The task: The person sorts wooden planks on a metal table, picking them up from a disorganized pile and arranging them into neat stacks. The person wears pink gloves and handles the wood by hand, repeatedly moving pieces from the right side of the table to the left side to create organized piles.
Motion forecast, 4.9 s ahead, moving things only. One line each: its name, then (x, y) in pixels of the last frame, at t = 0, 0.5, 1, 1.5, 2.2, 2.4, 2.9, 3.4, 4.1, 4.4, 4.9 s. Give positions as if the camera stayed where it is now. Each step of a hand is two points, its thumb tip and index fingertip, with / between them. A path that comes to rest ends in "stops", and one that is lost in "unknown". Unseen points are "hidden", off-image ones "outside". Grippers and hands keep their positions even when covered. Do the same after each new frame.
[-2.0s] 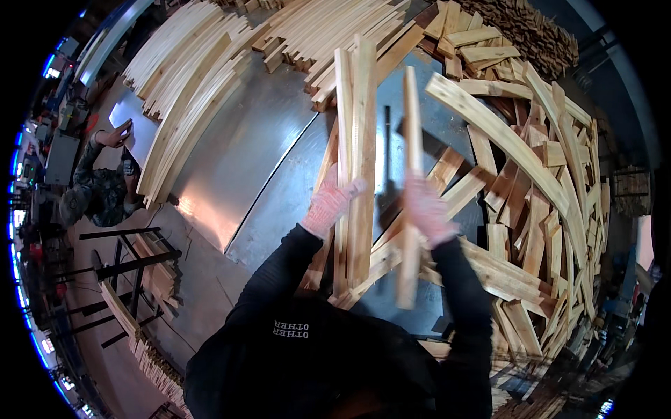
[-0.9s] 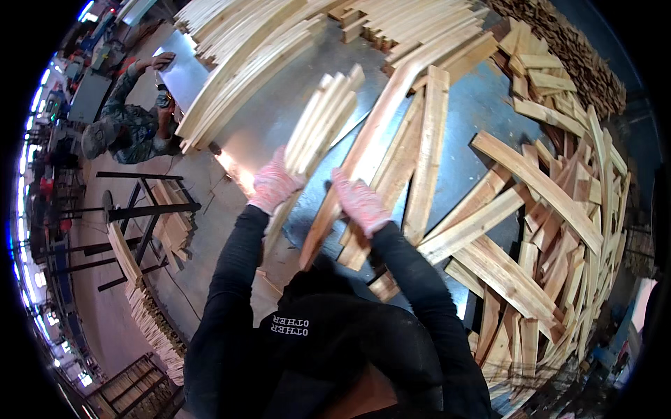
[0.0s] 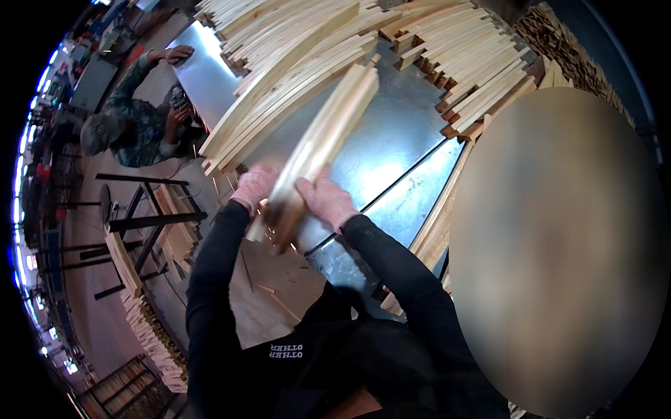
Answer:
bundle of wooden planks: (320, 147) (312, 117) (303, 122) stops
wooden plank: (479, 204) (480, 199) (456, 186) (404, 188) (379, 196) (387, 228) hidden hidden hidden hidden hidden
wooden plank: (569, 242) (569, 242) (560, 195) (543, 195) (403, 214) (410, 245) hidden hidden hidden hidden hidden
tan wooden plank: (442, 215) (442, 215) (442, 215) (442, 215) (443, 224) (407, 224) (375, 206) hidden hidden hidden hidden
tan wooden plank: hidden (422, 226) (422, 226) (422, 226) (422, 226) (422, 226) (391, 224) hidden hidden hidden hidden
bundle of wooden planks: hidden hidden hidden hidden hidden hidden (375, 206) (390, 205) (398, 212) (398, 212) (407, 221)
wide wooden plank: hidden hidden hidden hidden (576, 274) (576, 274) (576, 274) (500, 274) (547, 282) (547, 282) (472, 284)
wooden plank: hidden hidden hidden hidden (519, 242) (519, 242) (519, 242) (519, 242) (515, 232) (426, 212) (423, 224)
left hand: (284, 169)/(285, 166) (298, 157)/(296, 129) (422, 252)/(415, 213) (395, 267)/(390, 236) (378, 265)/(375, 245) (383, 280)/(383, 262) (364, 262)/(358, 231) (352, 266)/(341, 228) (356, 272)/(350, 231) (369, 272)/(355, 230) (366, 279)/(355, 234)
right hand: (305, 179)/(333, 167) (461, 218)/(494, 217) (520, 202)/(541, 178) (550, 215)/(561, 200) (410, 254)/(450, 242) (390, 255)/(416, 240) (374, 270)/(400, 245) (513, 258)/(521, 252) (466, 227)/(471, 233) (395, 277)/(413, 264) (448, 261)/(458, 259)

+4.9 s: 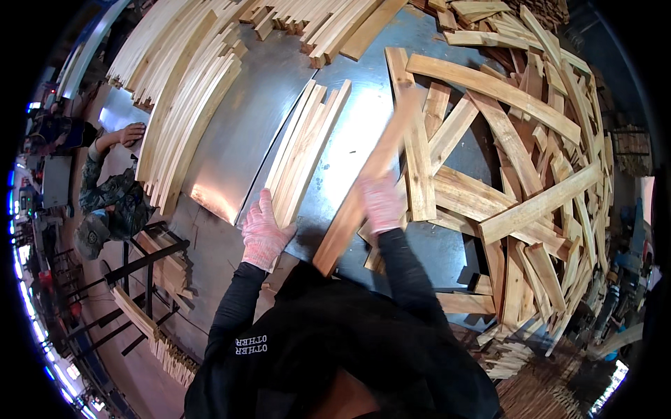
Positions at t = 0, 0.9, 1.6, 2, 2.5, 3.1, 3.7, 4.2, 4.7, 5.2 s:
bundle of wooden planks: (302, 157) (301, 159) (296, 188) (296, 188) (296, 188) (296, 188) (296, 188) (296, 179) (308, 145) (322, 163)
long pale wooden plank: (501, 89) (493, 104) (334, 87) (170, 88) (161, 120) (161, 120) (161, 123) (155, 124) stops
wooden plank: (440, 147) (440, 147) (440, 147) (440, 147) hidden hidden (421, 162) (319, 168) hidden hidden
left hand: (293, 227)/(261, 191) (299, 229)/(268, 192) (298, 176)/(278, 151) (163, 142)/(149, 129) (186, 175)/(163, 159) (200, 168)/(197, 156) (173, 129)/(149, 112) (274, 174)/(261, 158) (311, 110)/(298, 68) (311, 168)/(308, 145)
right hand: (363, 175)/(381, 170) (454, 91)/(458, 74) (343, 116)/(331, 89) (361, 165)/(375, 134) (249, 75)/(261, 50) (275, 84)/(288, 63) (397, 176)/(439, 164) (316, 195)/(334, 178) (332, 126)/(352, 98) (351, 172)/(364, 153)

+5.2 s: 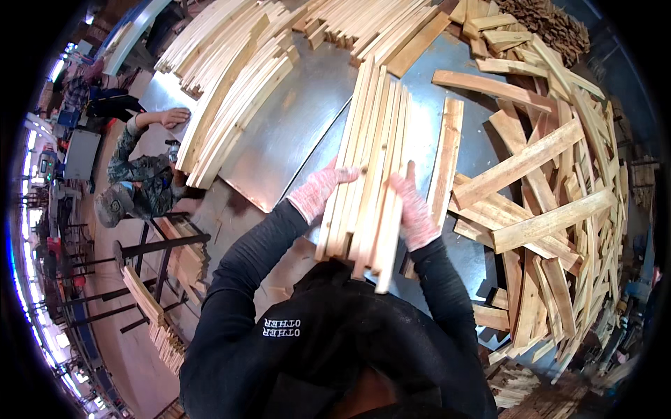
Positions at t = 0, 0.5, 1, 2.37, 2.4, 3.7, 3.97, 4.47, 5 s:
bundle of wooden planks: (369, 168) (299, 175) (266, 131) (259, 145) stops
wooden plank: (442, 173) (442, 173) (442, 173) (420, 208) (423, 209) (379, 217) (379, 202) hidden hidden
wooden plank: (521, 162) (521, 162) (521, 162) (521, 162) (521, 162) (378, 189) (356, 190) hidden hidden
pale wooden plank: (558, 220) (558, 220) (558, 220) (558, 220) (558, 220) (421, 147) (392, 212) hidden hidden
pale wooden plank: hidden hidden hidden (513, 226) (513, 226) (513, 226) (513, 226) (482, 198) (445, 240)
left hand: (360, 170)/(355, 152) (281, 181)/(284, 171) (258, 161)/(239, 140) (406, 207)/(403, 203) (407, 210)/(404, 204) (377, 208)/(376, 203) (377, 202)/(369, 192) (334, 214)/(313, 198) (395, 254)/(401, 224)
right hand: (396, 177)/(404, 166) (303, 208)/(339, 184) (251, 168)/(275, 170) (447, 215)/(471, 197) (465, 208)/(494, 192) (433, 183)/(445, 155) (394, 212)/(399, 202) (491, 209)/(498, 182) (407, 240)/(383, 232)

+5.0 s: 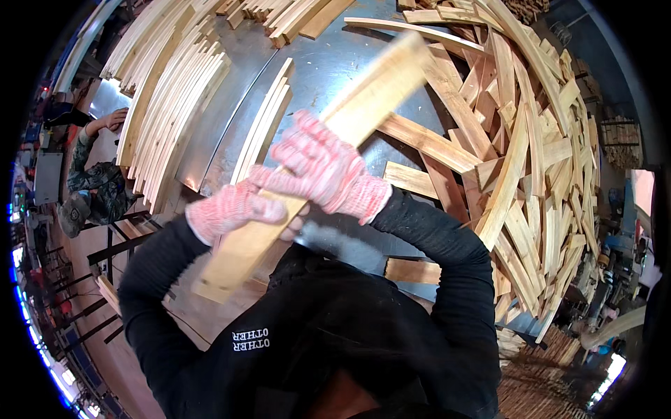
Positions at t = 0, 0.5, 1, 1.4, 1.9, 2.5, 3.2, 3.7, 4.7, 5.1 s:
bundle of wooden planks: (260, 131) (260, 131) (260, 131) (256, 139) (278, 125) (269, 157) stops
pale wooden plank: (315, 168) (151, 117) (143, 119) hidden hidden hidden hidden hidden hidden hidden
wooden plank: (430, 144) (427, 81) (371, 129) (263, 124) (315, 119) hidden hidden hidden hidden hidden
pale wooden plank: hidden hidden hidden hidden (524, 155) (395, 136) (156, 88) (149, 112) hidden hidden
reddish wooden plank: hidden hidden hidden hidden hidden (516, 161) (462, 133) (339, 138) (341, 146) (323, 141)
tan wooden plank: hidden hidden hidden hidden hidden hidden hidden (350, 98) (363, 143) (363, 139)
left hand: (273, 195)/(293, 166) (156, 150)/(142, 140) (138, 130)/(131, 113) (256, 182)/(230, 139) (277, 171)/(259, 134) (391, 148)/(396, 140) (154, 116)/(144, 118) (310, 179)/(322, 166) (338, 221)/(340, 207) (290, 185)/(333, 197)
right hand: (294, 181)/(253, 172) (451, 118)/(467, 88) (394, 135)/(387, 118) (308, 127)/(321, 121) (490, 190)/(518, 175) (506, 146)/(535, 150) (455, 224)/(487, 190) (344, 184)/(340, 157) (341, 216)/(358, 206) (344, 215)/(353, 202)

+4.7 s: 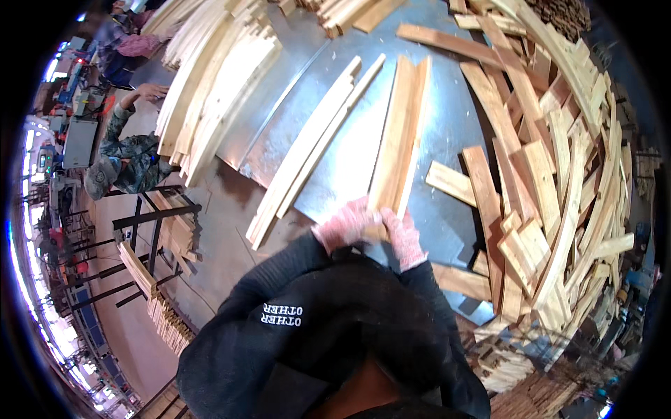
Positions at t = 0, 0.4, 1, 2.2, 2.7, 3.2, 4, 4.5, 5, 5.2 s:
reddish wooden plank: (393, 141) (377, 133) (350, 24) hidden hidden hidden hidden hidden hidden hidden
tan wooden plank: (416, 141) (415, 137) (362, 123) (365, 82) (365, 82) hidden hidden hidden hidden hidden
reddish wooden plank: (472, 50) (472, 50) (472, 50) (473, 60) (400, 91) (392, 140) (341, 137) hidden hidden hidden
tan wooden plank: (495, 120) (495, 120) (495, 120) (495, 120) (470, 71) (451, 85) (394, 139) (206, 71) (207, 75) (201, 72)
left hand: (382, 216)/(385, 202) (338, 172)/(380, 191) (330, 67)/(326, 74) (350, 96)/(350, 65) (376, 102)/(403, 117) (380, 166)/(381, 174) (364, 200)/(354, 176) (206, 112)/(199, 104) (210, 116)/(192, 106) (201, 110)/(189, 108)
right hand: (384, 212)/(401, 204) (386, 211)/(396, 200) (313, 210)/(341, 190) (433, 53)/(438, 31) (446, 97)/(475, 74) (461, 82)/(435, 82) (382, 168)/(376, 162) (440, 153)/(465, 109) (475, 175)/(487, 131) (475, 175)/(485, 133)

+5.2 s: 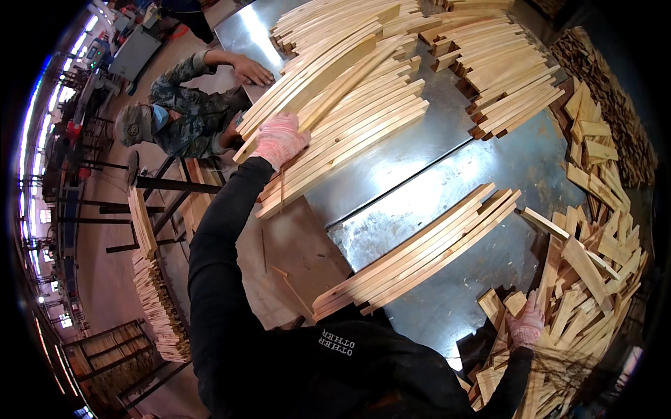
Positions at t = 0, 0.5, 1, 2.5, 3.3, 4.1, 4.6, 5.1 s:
bundle of wooden planks: (419, 251) (419, 251) (445, 248) (377, 221) (344, 202) (358, 192) (352, 184) (372, 164)
tan wooden plank: (330, 94) (329, 94) (335, 113) hidden hidden hidden hidden hidden
long wooden plank: (529, 330) (601, 307) (445, 253) (400, 241) (448, 268) (443, 130) (467, 95) (468, 261)
pale wooden plank: hidden hidden hidden hidden hidden (354, 191) (333, 129) hidden
left hand: (306, 135)/(290, 121) (299, 117)/(288, 83) (422, 288)/(426, 234) (346, 195)/(343, 197) (356, 207)/(330, 176) (271, 223)/(276, 218) (273, 200)/(259, 193) (367, 216)/(357, 184)
right hand: (511, 317)/(536, 290) (592, 291)/(608, 270) (478, 235)/(477, 237) (426, 221)/(404, 212) (482, 263)/(456, 238) (442, 94)/(441, 109) (490, 65)/(465, 78) (459, 272)/(479, 255)

